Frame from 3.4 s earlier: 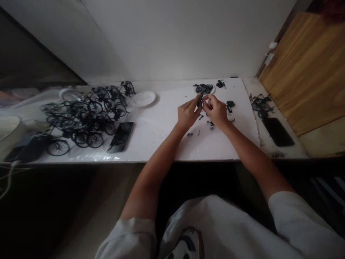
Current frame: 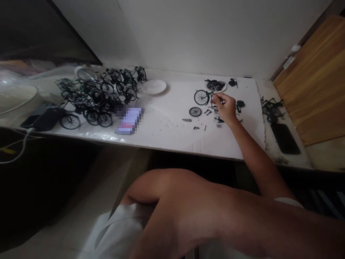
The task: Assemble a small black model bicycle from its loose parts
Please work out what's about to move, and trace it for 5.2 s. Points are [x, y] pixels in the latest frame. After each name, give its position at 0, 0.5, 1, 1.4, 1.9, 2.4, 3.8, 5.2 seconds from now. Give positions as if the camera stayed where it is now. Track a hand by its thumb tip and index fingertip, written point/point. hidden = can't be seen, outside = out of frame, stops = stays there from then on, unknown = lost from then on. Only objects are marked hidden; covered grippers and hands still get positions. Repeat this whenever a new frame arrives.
black model bicycle frame with one wheel: [208, 99] [206, 100] [223, 91] [224, 89] [211, 94] [212, 96] [213, 97] [201, 91]

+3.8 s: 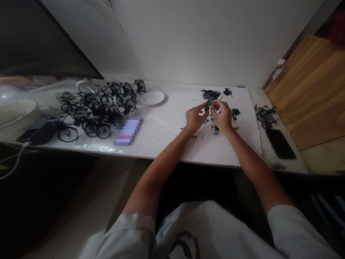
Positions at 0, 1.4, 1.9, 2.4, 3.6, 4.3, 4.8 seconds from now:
black model bicycle frame with one wheel: [209, 106] [198, 101] [197, 100] [195, 101] [195, 100] [199, 103] [200, 102]
left hand: [207, 109]/[208, 102] [195, 99]/[194, 99] [202, 101]/[202, 101] [198, 102]/[199, 102] [201, 103]/[199, 101] stops
right hand: [212, 106]/[212, 106] [206, 106]/[207, 112] [204, 113]/[206, 116] [216, 130]/[220, 127] [214, 126]/[213, 122] [212, 110]/[209, 111] [207, 110]/[206, 109]

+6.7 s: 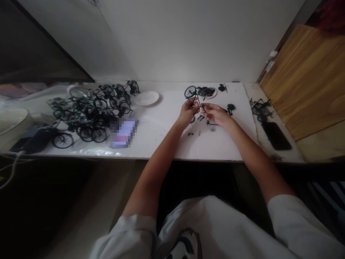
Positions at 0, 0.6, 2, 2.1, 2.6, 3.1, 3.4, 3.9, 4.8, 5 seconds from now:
black model bicycle frame with one wheel: [194, 98] [193, 98] [189, 95] [189, 95] [181, 92] [182, 102] [182, 106] stops
tiny black crank piece: hidden hidden hidden hidden hidden hidden [214, 124] [214, 124] [206, 106] [205, 107]
left hand: [201, 103]/[197, 100] [201, 104]/[196, 102] [203, 107]/[193, 103] [203, 106]/[193, 103] [193, 103]/[185, 98] [186, 112]/[181, 104] [186, 113]/[179, 103] [187, 113]/[183, 105] [205, 111]/[205, 108] [206, 109]/[204, 111]
right hand: [201, 108]/[200, 107] [202, 108]/[200, 106] [200, 110]/[199, 106] [201, 111]/[199, 106] [208, 104]/[206, 102] [223, 106]/[217, 106] [218, 110]/[215, 109] [214, 123]/[218, 121] [207, 103]/[209, 107] [206, 104]/[208, 109]

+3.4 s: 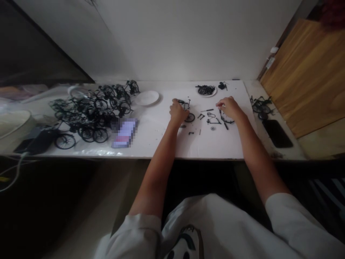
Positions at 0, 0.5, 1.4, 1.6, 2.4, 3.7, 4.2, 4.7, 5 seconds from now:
tiny black crank piece: [215, 122] [215, 122] [207, 104] [206, 105] [202, 106] [206, 107] stops
left hand: [186, 111]/[179, 101] [187, 112]/[183, 104] [206, 109]/[205, 107] [206, 108]/[205, 109] [205, 106]/[203, 108] [208, 110]/[207, 109] stops
right hand: [219, 108]/[216, 107] [214, 122]/[219, 119] [207, 101]/[209, 105] [206, 103]/[208, 107] [209, 125]/[209, 124] [206, 104]/[207, 105] stops

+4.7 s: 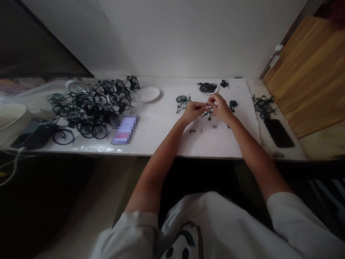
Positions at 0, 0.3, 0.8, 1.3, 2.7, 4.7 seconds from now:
right hand: [208, 102]/[210, 103] [208, 102]/[210, 104] [209, 103]/[210, 104] [209, 103]/[210, 104] [209, 104]/[207, 105] [271, 128]/[280, 119]

